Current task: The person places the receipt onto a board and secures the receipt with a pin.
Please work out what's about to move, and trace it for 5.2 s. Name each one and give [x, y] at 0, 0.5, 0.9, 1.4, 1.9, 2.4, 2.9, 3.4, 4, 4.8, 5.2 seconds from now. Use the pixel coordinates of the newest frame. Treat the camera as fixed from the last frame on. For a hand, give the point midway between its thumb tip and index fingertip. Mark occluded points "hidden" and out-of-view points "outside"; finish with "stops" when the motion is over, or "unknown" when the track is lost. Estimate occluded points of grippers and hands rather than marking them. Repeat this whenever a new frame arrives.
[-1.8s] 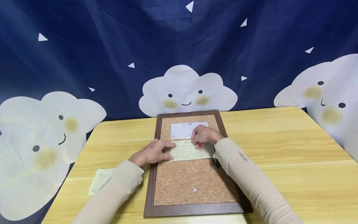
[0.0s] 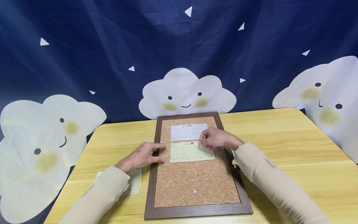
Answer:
pale yellow receipt: [116, 184] [116, 184] [116, 184] [116, 184] [116, 184] [116, 184] [116, 184] [116, 184] [116, 184] [124, 184] [124, 183]
left hand: [165, 153] [163, 153] [160, 155] [155, 157] [150, 162] [143, 166] [137, 167] [127, 170] [118, 172] [114, 175] [115, 175]
right hand: [200, 145] [207, 151] [214, 154] [219, 156] [225, 159] [230, 164] [232, 167] stops

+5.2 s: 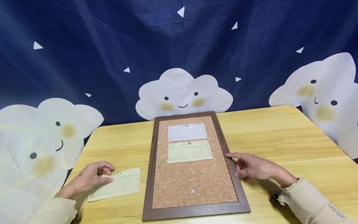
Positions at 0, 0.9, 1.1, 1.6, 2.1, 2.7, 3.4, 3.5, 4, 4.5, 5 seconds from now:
pale yellow receipt: [115, 184] [118, 179] [118, 179] [114, 181] [114, 179] [120, 179] [128, 176] [128, 176] [131, 175] [135, 174] [139, 172]
left hand: [112, 177] [108, 175] [108, 174] [106, 171] [106, 169] [113, 168] [120, 165] [120, 165] [123, 164] [128, 163] [132, 162]

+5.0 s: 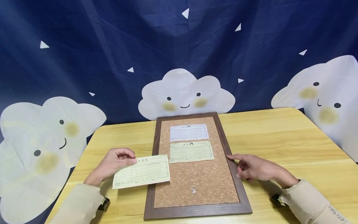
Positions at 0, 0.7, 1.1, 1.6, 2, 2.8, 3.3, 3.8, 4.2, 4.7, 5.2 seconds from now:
pale yellow receipt: [142, 171] [147, 171] [149, 172] [154, 172] [160, 172] [168, 172] [174, 172] [179, 172] [182, 173] [187, 174] [189, 176]
left hand: [134, 161] [139, 160] [142, 161] [146, 161] [151, 161] [159, 160] [165, 160] [172, 161] [175, 162] [180, 163] [182, 164]

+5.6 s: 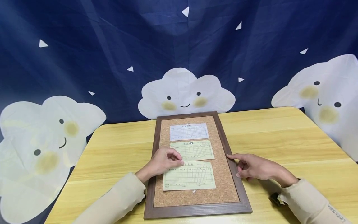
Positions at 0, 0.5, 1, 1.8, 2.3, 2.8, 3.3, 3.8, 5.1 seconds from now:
left hand: [181, 164] [174, 165] [173, 166] [176, 165] [177, 165] [178, 166] [176, 166] [173, 166] [170, 177]
right hand: [230, 166] [230, 166] [230, 166] [230, 166] [230, 165] [230, 165] [229, 165] [228, 165] [221, 171]

